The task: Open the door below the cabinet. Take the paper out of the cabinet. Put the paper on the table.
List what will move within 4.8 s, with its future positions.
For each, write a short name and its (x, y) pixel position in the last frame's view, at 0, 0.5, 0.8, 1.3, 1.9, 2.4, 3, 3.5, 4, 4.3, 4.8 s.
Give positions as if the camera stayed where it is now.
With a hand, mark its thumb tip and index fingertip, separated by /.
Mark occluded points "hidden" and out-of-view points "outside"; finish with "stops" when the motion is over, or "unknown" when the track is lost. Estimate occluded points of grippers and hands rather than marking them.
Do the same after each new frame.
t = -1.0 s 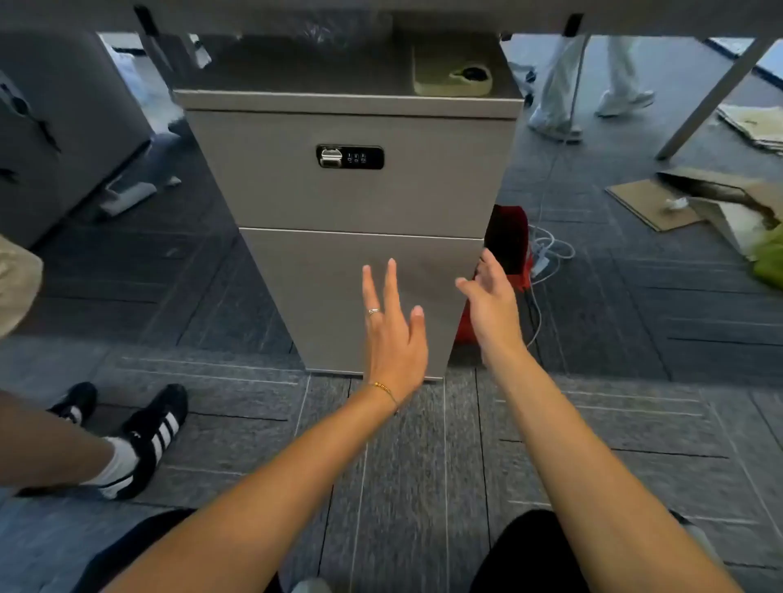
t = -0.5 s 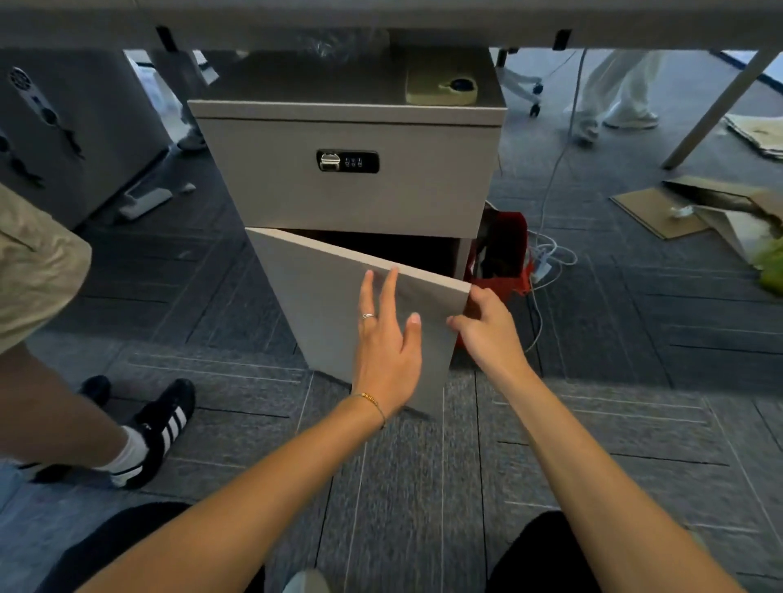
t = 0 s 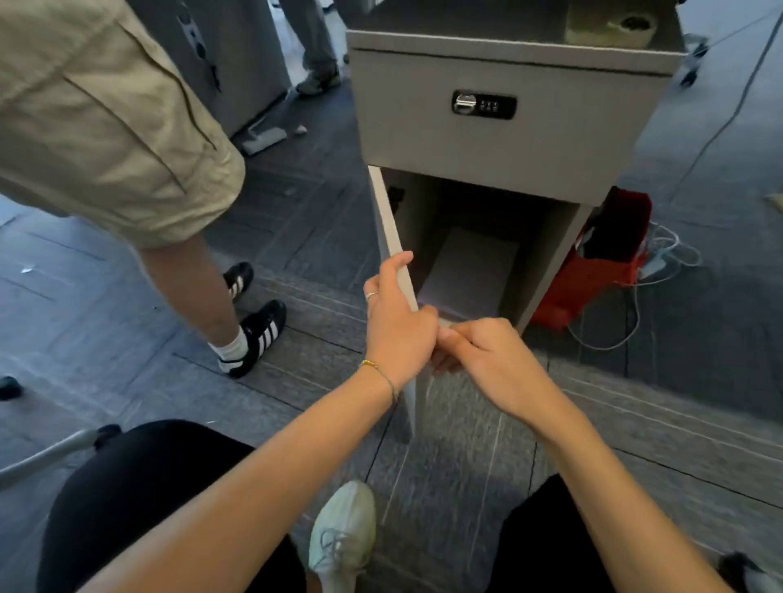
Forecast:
gray cabinet door: (394, 284) (328, 289) (330, 286) (327, 276) stops
white sheet of paper: (469, 273) (469, 273) (469, 273) (469, 273) (459, 290) (459, 311) (452, 338) (447, 352) (446, 360) (465, 310) outside
left hand: (424, 312)/(413, 253) (290, 299)/(282, 240) (315, 304)/(307, 248) (415, 330)/(417, 304) (406, 349)/(405, 326) (416, 337)/(404, 327) (401, 357)/(406, 348) (415, 336)/(419, 340) (401, 346)/(401, 342) (393, 302)/(401, 297) outside
right hand: (437, 325)/(429, 363) (333, 342)/(303, 290) (354, 322)/(331, 271) (451, 333)/(441, 303) (460, 362)/(457, 327) (469, 368)/(467, 347) (492, 357)/(487, 358) (485, 364)/(481, 349) (498, 380)/(489, 354) (547, 360)/(534, 333) outside

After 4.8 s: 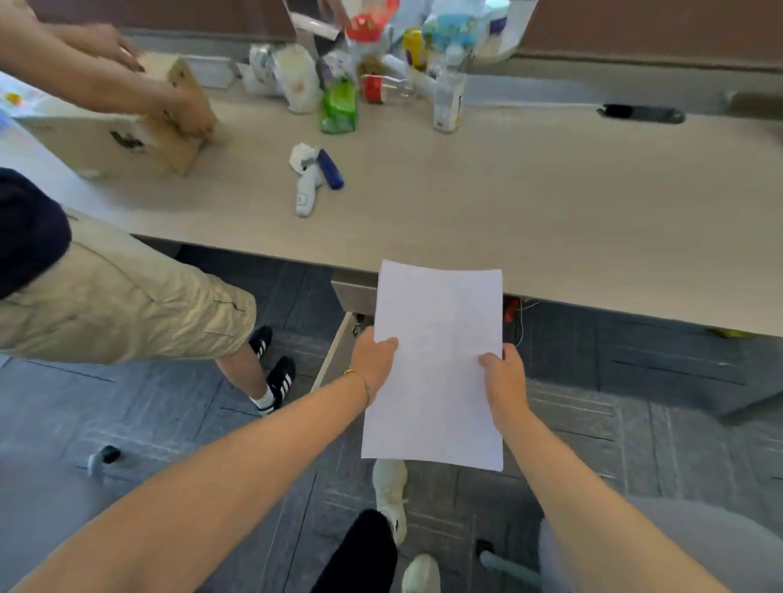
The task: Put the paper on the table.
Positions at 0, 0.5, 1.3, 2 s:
white sheet of paper: (437, 363) (475, 223) (528, 92) (521, 120)
left hand: (395, 344)/(399, 335) (430, 203)/(436, 202) (475, 119)/(479, 113) (472, 137)/(476, 124)
right hand: (484, 362)/(481, 355) (528, 221)/(520, 206) (558, 120)/(567, 106) (557, 134)/(564, 119)

